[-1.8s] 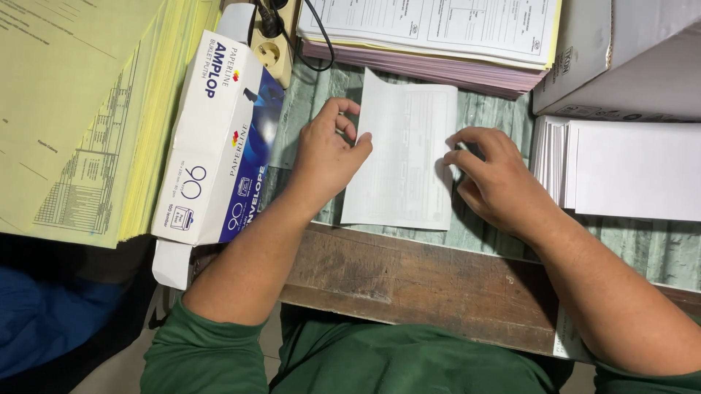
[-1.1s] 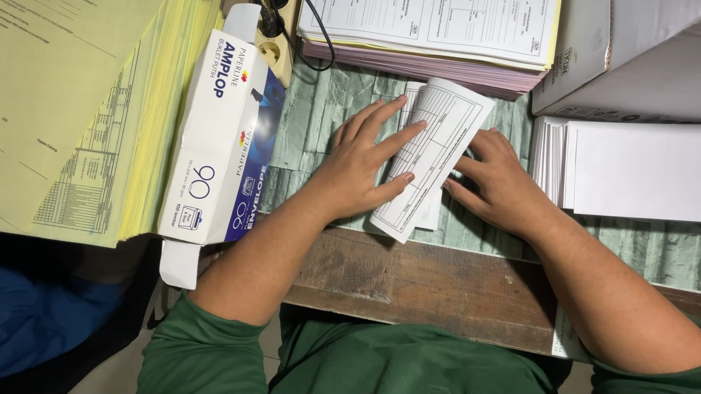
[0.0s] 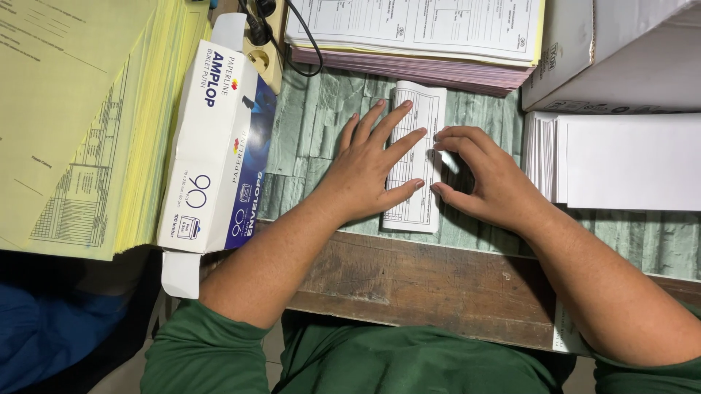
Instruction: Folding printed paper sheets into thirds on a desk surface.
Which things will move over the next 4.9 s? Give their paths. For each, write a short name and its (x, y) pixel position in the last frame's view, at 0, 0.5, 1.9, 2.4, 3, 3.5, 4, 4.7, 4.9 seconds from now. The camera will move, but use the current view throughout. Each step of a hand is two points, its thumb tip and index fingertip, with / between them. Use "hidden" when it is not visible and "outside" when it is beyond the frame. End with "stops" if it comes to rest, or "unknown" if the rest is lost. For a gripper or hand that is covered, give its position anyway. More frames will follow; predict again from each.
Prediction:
folded printed form: (415, 156) (415, 156) (413, 163) (410, 164) (423, 176) (417, 172) (425, 168) (448, 148) (434, 223)
white envelope: (639, 162) (639, 162) (639, 162) (639, 162) (639, 162) (639, 162) (639, 162) (639, 162) (660, 161)
left hand: (423, 184)/(422, 135) (425, 186)/(418, 133) (418, 191)/(415, 130) (418, 206)/(406, 118) (412, 216)/(400, 106) (413, 238)/(405, 117) (421, 214)/(403, 111) (409, 169)/(389, 105) (417, 178)/(402, 116)
right hand: (434, 184)/(434, 148) (425, 192)/(424, 149) (421, 196)/(413, 142) (423, 198)/(415, 148) (414, 205)/(393, 164) (429, 230)/(397, 201) (438, 233)/(406, 211) (632, 229)/(636, 159) (655, 214)/(641, 182)

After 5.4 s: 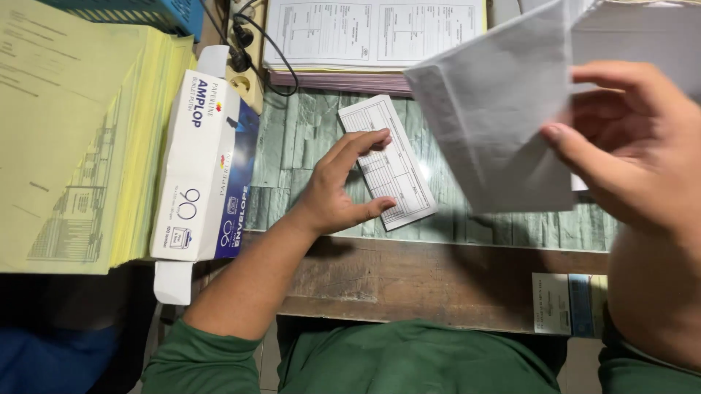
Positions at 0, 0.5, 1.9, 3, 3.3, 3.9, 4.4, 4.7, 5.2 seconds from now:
folded printed form: (388, 162) (388, 162) (388, 162) (388, 162) (388, 162) (388, 162) (388, 162) (388, 162) (413, 162)
white envelope: (502, 115) (406, 157) (374, 128) (377, 125) (369, 134) (385, 137) (381, 141) (327, 120) (325, 116)
left hand: (393, 203)/(385, 136) (386, 194)/(375, 128) (372, 172)/(388, 162) (360, 156)/(343, 124) (383, 167)/(299, 99) (403, 188)/(313, 104) (363, 176)/(301, 94) (335, 155)/(252, 89) (336, 152)/(253, 89)
right hand: (548, 132)/(570, 76) (447, 128)/(452, 106) (401, 169)/(415, 132) (422, 157)/(425, 103) (403, 168)/(415, 125) (401, 176)/(406, 162) (417, 156)/(427, 115) (428, 137)/(426, 130) (397, 216)/(418, 160)

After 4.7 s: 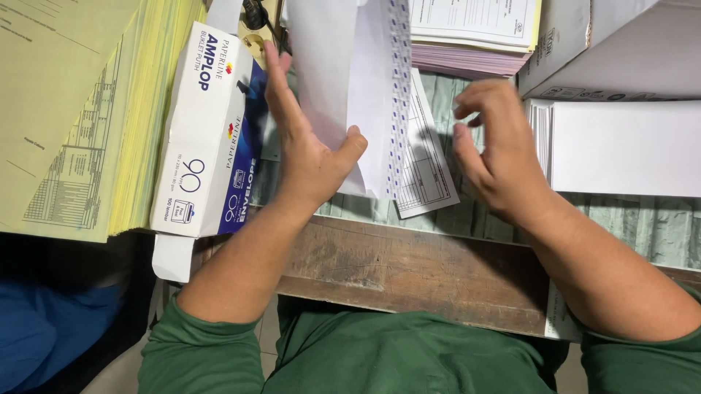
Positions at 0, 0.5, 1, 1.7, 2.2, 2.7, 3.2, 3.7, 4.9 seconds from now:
folded printed form: (422, 159) (435, 147) (451, 150) (476, 128) (469, 106) (453, 109) (523, 66) (464, 97) (449, 117)
white envelope: (348, 93) (346, 89) (357, 95) (353, 94) (367, 106) (371, 105) (360, 103) (359, 97) (381, 100)
left hand: (353, 134)/(265, 50) (354, 131)/(267, 50) (359, 132)/(275, 50) (361, 123)/(273, 50) (370, 130)/(293, 54) (388, 139)/(304, 56) (377, 131)/(290, 56) (380, 131)/(292, 57) (408, 152)/(312, 68)
right hand: (461, 123)/(459, 114) (413, 205)/(442, 145) (435, 196)/(455, 84) (472, 141)/(474, 88) (454, 129)/(469, 120) (459, 114)/(500, 97) (510, 99)/(531, 61) (467, 119)/(489, 80) (441, 134)/(469, 81)

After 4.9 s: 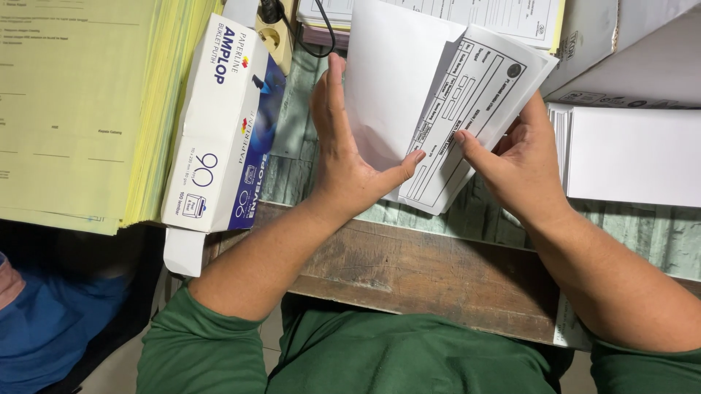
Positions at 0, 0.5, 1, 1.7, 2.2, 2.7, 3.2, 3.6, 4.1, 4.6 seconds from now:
white envelope: (400, 98) (402, 102) (400, 99) (422, 121) (420, 117) (433, 130) (410, 145) (410, 143) (405, 145) (395, 145)
left hand: (423, 153)/(331, 64) (429, 161)/(334, 70) (427, 159)/(327, 72) (394, 126)/(384, 83) (390, 125)/(391, 99) (415, 150)/(409, 104) (399, 142)/(368, 69) (440, 197)/(419, 117) (437, 201)/(419, 121) (424, 199)/(418, 123)
right hand: (459, 136)/(490, 82) (458, 143)/(482, 98) (458, 143)/(479, 102) (458, 138)/(467, 91) (475, 134)/(471, 107) (451, 142)/(444, 111) (476, 119)/(486, 82) (456, 156)/(461, 109) (446, 160)/(446, 110) (430, 179)/(413, 150)

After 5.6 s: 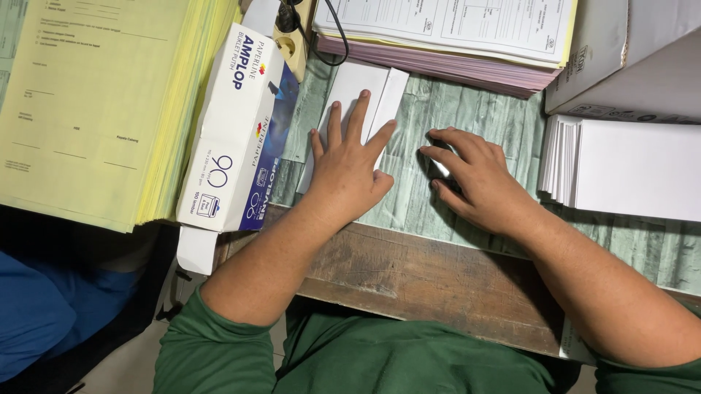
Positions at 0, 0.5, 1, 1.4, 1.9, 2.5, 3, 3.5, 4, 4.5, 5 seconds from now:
white envelope: (350, 131) (321, 128) stops
large white printed sheet: (444, 20) (444, 20) (444, 20) (444, 20) (444, 20) outside outside outside outside outside (451, 131)
left hand: (376, 176)/(390, 127) (352, 160)/(355, 115) (384, 172)/(416, 124) (404, 183)/(439, 156) (408, 179)/(432, 169) (406, 186)/(429, 177) (406, 185)/(428, 176) (403, 184)/(426, 177) (404, 184)/(426, 176) (402, 181)/(426, 174) (396, 152)/(368, 116)
right hand: (432, 183)/(422, 152) (433, 182)/(424, 154) (492, 175)/(486, 144) (635, 229)/(658, 164) (515, 77)/(502, 39) (539, 62)/(522, 52) (555, 45)/(531, 21) (571, 39)/(556, 37) (532, 15)/(530, 15) outside (575, 178)/(552, 144)

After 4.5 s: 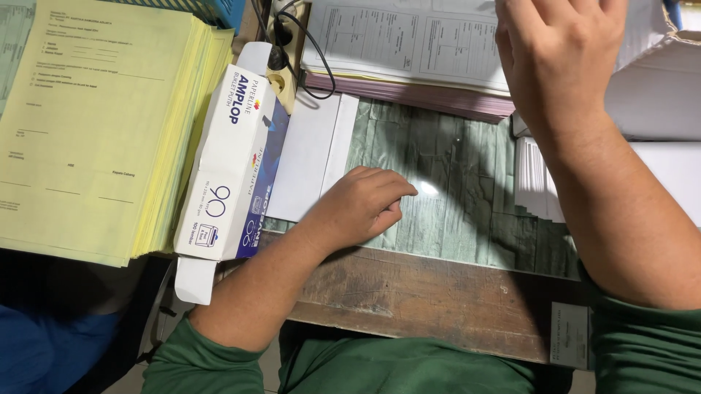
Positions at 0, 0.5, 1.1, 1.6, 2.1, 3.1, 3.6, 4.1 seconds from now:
large white printed sheet: (433, 5) (438, 161) (488, 229) (476, 228) (488, 207) (482, 186) (509, 180) (511, 182)
left hand: (391, 203)/(414, 196) (386, 177)/(361, 147) (400, 189)/(396, 141) (388, 192)/(365, 117) (384, 167)/(352, 112) (371, 157)/(351, 110) (385, 171)/(346, 113) (350, 156)/(360, 174)
right hand: (533, 6)/(516, 14) (546, 194)/(523, 165) (560, 204)/(584, 141) (563, 223)/(589, 176) (610, 186)/(645, 135) (574, 195)/(599, 190) (622, 167)/(647, 162) unknown

